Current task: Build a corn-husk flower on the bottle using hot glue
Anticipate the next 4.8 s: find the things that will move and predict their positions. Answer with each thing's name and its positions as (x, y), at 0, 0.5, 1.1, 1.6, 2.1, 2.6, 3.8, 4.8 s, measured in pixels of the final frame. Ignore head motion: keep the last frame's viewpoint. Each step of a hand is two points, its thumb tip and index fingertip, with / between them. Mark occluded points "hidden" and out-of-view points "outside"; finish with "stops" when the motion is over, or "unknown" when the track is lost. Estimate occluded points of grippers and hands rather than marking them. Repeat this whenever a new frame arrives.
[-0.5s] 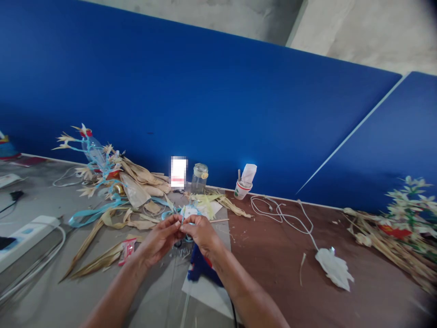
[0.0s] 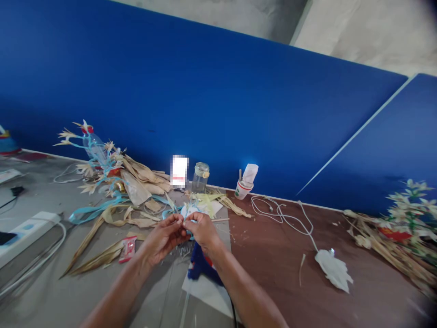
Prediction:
blue hot glue gun: (199, 262) (199, 262) (199, 262) (199, 262) (199, 262) (197, 263) (186, 232) (184, 232)
thin stem wrapped with light blue ribbon: (184, 219) (184, 219) (182, 219) (177, 220) (174, 220) stops
left hand: (184, 221)/(182, 220) (184, 221)/(182, 221) (185, 221)/(179, 227) (178, 215)/(172, 219) (174, 213)/(171, 217) stops
right hand: (184, 224)/(184, 224) (184, 224)/(182, 225) (182, 226)/(178, 229) (180, 227)/(185, 230) (196, 215)/(194, 212) (205, 282)/(206, 256) (186, 242)/(184, 240) (184, 241)/(184, 238)

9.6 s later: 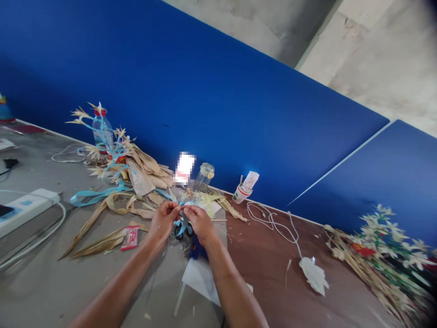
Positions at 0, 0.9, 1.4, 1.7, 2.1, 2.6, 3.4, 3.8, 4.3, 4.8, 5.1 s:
thin stem wrapped with light blue ribbon: (182, 208) (185, 211) (187, 210) (188, 213) (187, 211) (187, 212) (187, 212) (189, 214) (187, 211) stops
left hand: (183, 206)/(178, 208) (188, 210)/(183, 211) (191, 213)/(186, 210) (191, 216)/(188, 218) (192, 211)/(186, 218) (192, 212)/(188, 219) (190, 211)/(186, 214) (193, 214)/(189, 219) (191, 209)/(185, 214) stops
right hand: (184, 209)/(179, 210) (185, 212)/(187, 213) (187, 212)/(189, 213) (189, 212)/(190, 212) (188, 210)/(188, 211) (189, 211)/(189, 214) (187, 216)/(189, 217) (190, 214)/(192, 215) stops

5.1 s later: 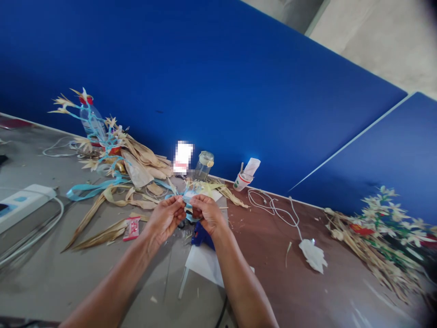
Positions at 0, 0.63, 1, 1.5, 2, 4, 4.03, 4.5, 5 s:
blue hot glue gun: (199, 236) (199, 236) (203, 234) (210, 230) (236, 203) (206, 211) stops
right hand: (189, 202)/(194, 203) (199, 198)/(199, 194) (208, 249)/(211, 233) (218, 243)/(215, 231) (234, 210)/(224, 206) (200, 222)/(203, 222) (200, 222)/(203, 222) (200, 223)/(205, 224) (201, 223)/(206, 226)

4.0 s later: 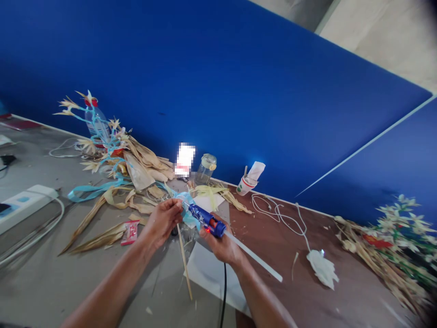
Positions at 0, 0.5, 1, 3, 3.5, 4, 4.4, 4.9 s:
blue hot glue gun: (206, 220) (206, 220) (208, 221) (214, 236) (214, 245) stops
right hand: (200, 229)/(204, 228) (200, 230)/(205, 231) (201, 231)/(206, 233) (214, 244)/(219, 236) (209, 209)/(211, 199) (196, 197)/(195, 200) (208, 199)/(205, 202) (197, 202)/(192, 199)

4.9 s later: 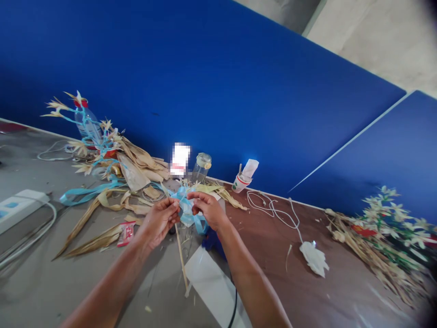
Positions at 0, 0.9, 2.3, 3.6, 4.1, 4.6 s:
thin stem wrapped with light blue ribbon: (181, 198) (187, 204) (189, 208) (189, 210) (184, 205) (183, 205)
left hand: (183, 202)/(178, 207) (189, 207)/(185, 210) (188, 210)/(192, 210) (193, 212)/(189, 218) (184, 207)/(184, 210) (183, 204)/(182, 207)
right hand: (193, 201)/(188, 198) (188, 210)/(191, 208) (193, 207)/(196, 209) (192, 212)/(191, 213) (186, 209)/(185, 204) (184, 215)/(188, 217)

